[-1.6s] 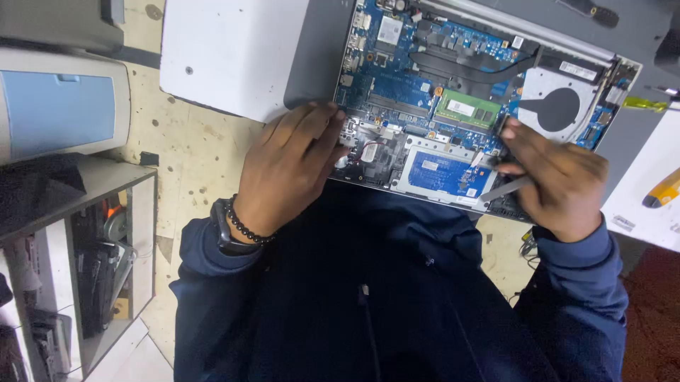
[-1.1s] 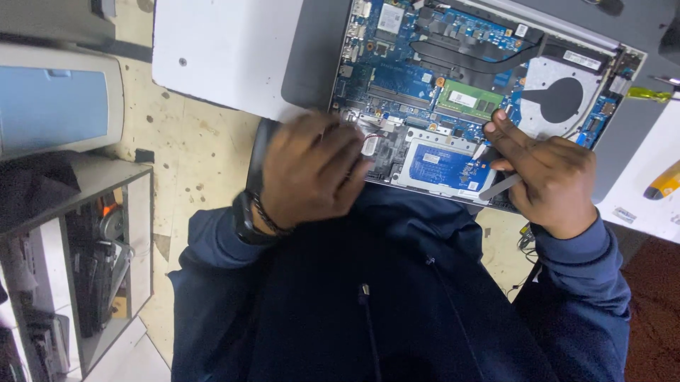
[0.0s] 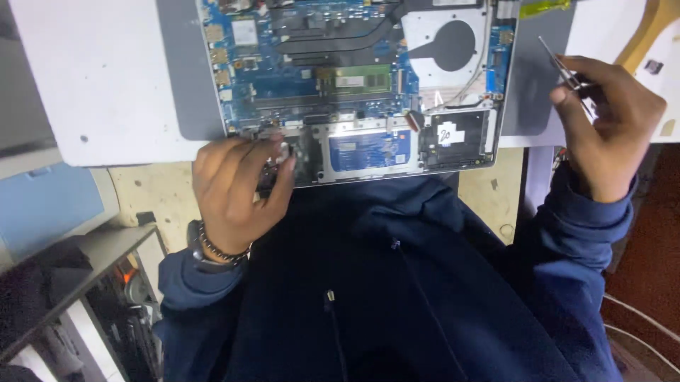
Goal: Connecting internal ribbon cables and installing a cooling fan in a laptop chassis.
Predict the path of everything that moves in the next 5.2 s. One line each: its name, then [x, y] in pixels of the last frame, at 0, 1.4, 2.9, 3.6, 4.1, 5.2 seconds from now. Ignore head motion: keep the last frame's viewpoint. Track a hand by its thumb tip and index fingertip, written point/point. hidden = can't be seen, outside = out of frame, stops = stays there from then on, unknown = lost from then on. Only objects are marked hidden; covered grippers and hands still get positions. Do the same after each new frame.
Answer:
open silver laptop chassis: [358, 72] [376, 82] [372, 63] [356, 75] stops
metal tweezers: [565, 72] [577, 58] [583, 55] [538, 80] [534, 68] [529, 55]
left hand: [287, 155]/[276, 147] outside outside [394, 108]/[406, 92] [409, 122]/[408, 89] [400, 126]/[403, 90]
right hand: [551, 85]/[566, 62] [575, 77]/[570, 51] [580, 69]/[581, 48] [536, 93]/[555, 108] [523, 73]/[551, 64] [513, 96]/[487, 101]

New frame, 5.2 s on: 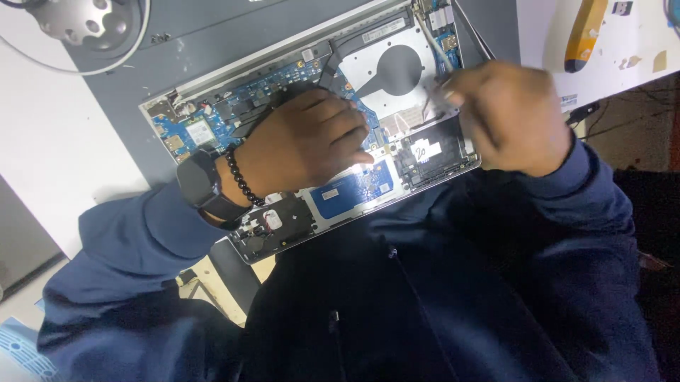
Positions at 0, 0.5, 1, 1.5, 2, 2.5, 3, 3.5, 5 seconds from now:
white ribbon cable with blue ends: [407, 122] [407, 122] [403, 131] [430, 102] [436, 96] [432, 93] [430, 93] [433, 97] [436, 90]
thin grey display cable: [436, 74] [435, 68] [412, 58] [407, 43] stops
left hand: [372, 163]/[363, 131] [375, 159]/[360, 135] [350, 111]/[359, 122] [417, 133]/[428, 121] [436, 101]/[442, 69] [432, 102]/[441, 63] [432, 99]/[438, 67] [432, 110]/[440, 79] [429, 100]/[421, 104]
right hand: [474, 100]/[451, 109] [470, 105]/[461, 108] [410, 127]/[391, 113] [506, 84]/[502, 88] [475, 80]/[478, 81] [446, 86]/[455, 83] [436, 88]/[450, 69] [450, 85]/[452, 71] [474, 69]/[474, 71]

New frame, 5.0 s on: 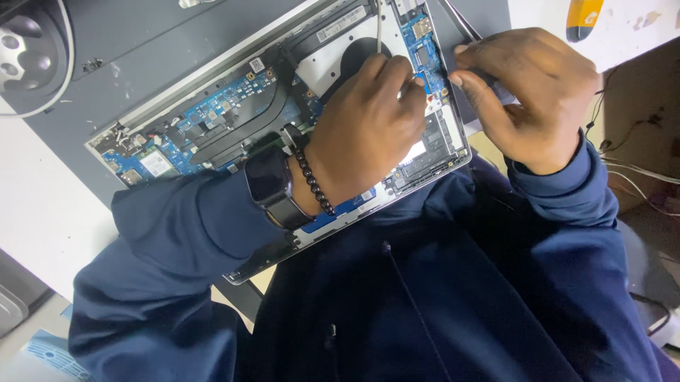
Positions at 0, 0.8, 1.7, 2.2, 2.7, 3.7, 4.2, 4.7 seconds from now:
left hand: [413, 99]/[404, 106] [413, 97]/[408, 103] [416, 104]/[423, 84] [420, 103]/[433, 69] [409, 112]/[421, 100] [409, 114]/[424, 96] [413, 106]/[420, 96] [413, 102]/[421, 98]
right hand: [459, 66]/[459, 65] [460, 71]/[468, 60] [471, 65]/[479, 55] [480, 62]/[481, 60] [478, 61]/[478, 59] [433, 82]/[437, 76] [433, 80]/[438, 74] [432, 76]/[439, 72]

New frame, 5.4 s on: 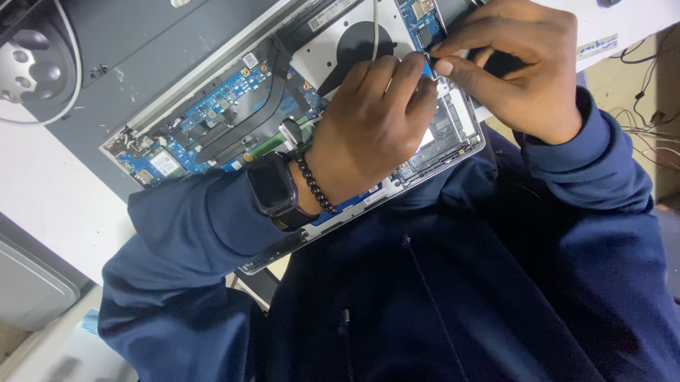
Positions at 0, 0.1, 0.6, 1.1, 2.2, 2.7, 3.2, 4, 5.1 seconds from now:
left hand: [414, 84]/[418, 87] [416, 87]/[422, 86] [416, 84]/[437, 62] [415, 87]/[411, 89] [418, 93]/[417, 75] [418, 83]/[420, 78] [418, 102]/[418, 83] [424, 93]/[417, 77] [416, 97]/[422, 79]

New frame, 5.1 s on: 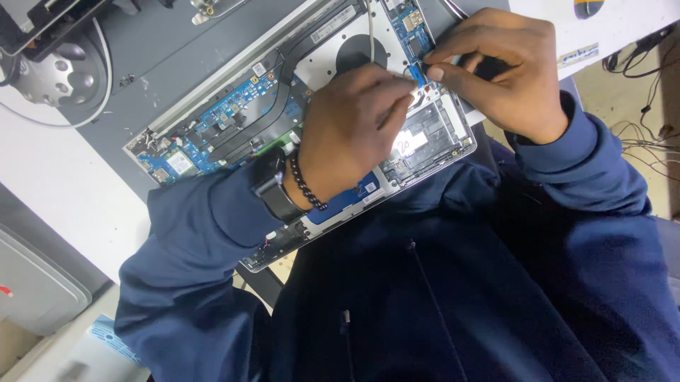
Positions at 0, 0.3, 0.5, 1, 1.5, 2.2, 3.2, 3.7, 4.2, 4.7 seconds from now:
left hand: [408, 99]/[413, 83] [408, 94]/[408, 76] [410, 98]/[413, 69] [408, 90]/[407, 77] [412, 91]/[397, 97] [414, 97]/[409, 75] [415, 90]/[402, 89] [413, 90]/[402, 94] [418, 84]/[406, 83] [411, 90]/[401, 80]
right hand: [428, 63]/[430, 59] [428, 68]/[432, 61] [428, 67]/[430, 59] [425, 66]/[430, 59] [424, 71]/[425, 60] [423, 78]/[421, 64] [424, 76]/[418, 62] [421, 80]/[418, 64] [422, 85]/[417, 62] [420, 87]/[417, 61]

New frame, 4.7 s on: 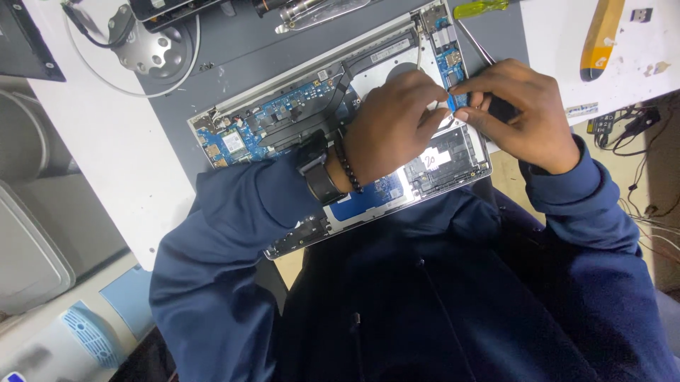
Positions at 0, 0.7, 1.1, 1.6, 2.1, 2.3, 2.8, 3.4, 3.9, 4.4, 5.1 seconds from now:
left hand: [446, 114]/[439, 105] [450, 108]/[444, 93] [452, 106]/[449, 102] [435, 120]/[443, 115] [430, 112]/[426, 113] [428, 121]/[434, 115] [421, 108]/[445, 91] [446, 118]/[457, 90] [442, 116]/[448, 101] [439, 115]/[454, 95] [450, 120]/[458, 94]
right hand: [455, 112]/[455, 92] [454, 112]/[455, 91] [455, 113]/[458, 94] [452, 107]/[456, 90] [476, 97]/[460, 89] [463, 97]/[458, 87] [461, 100]/[458, 88] stops

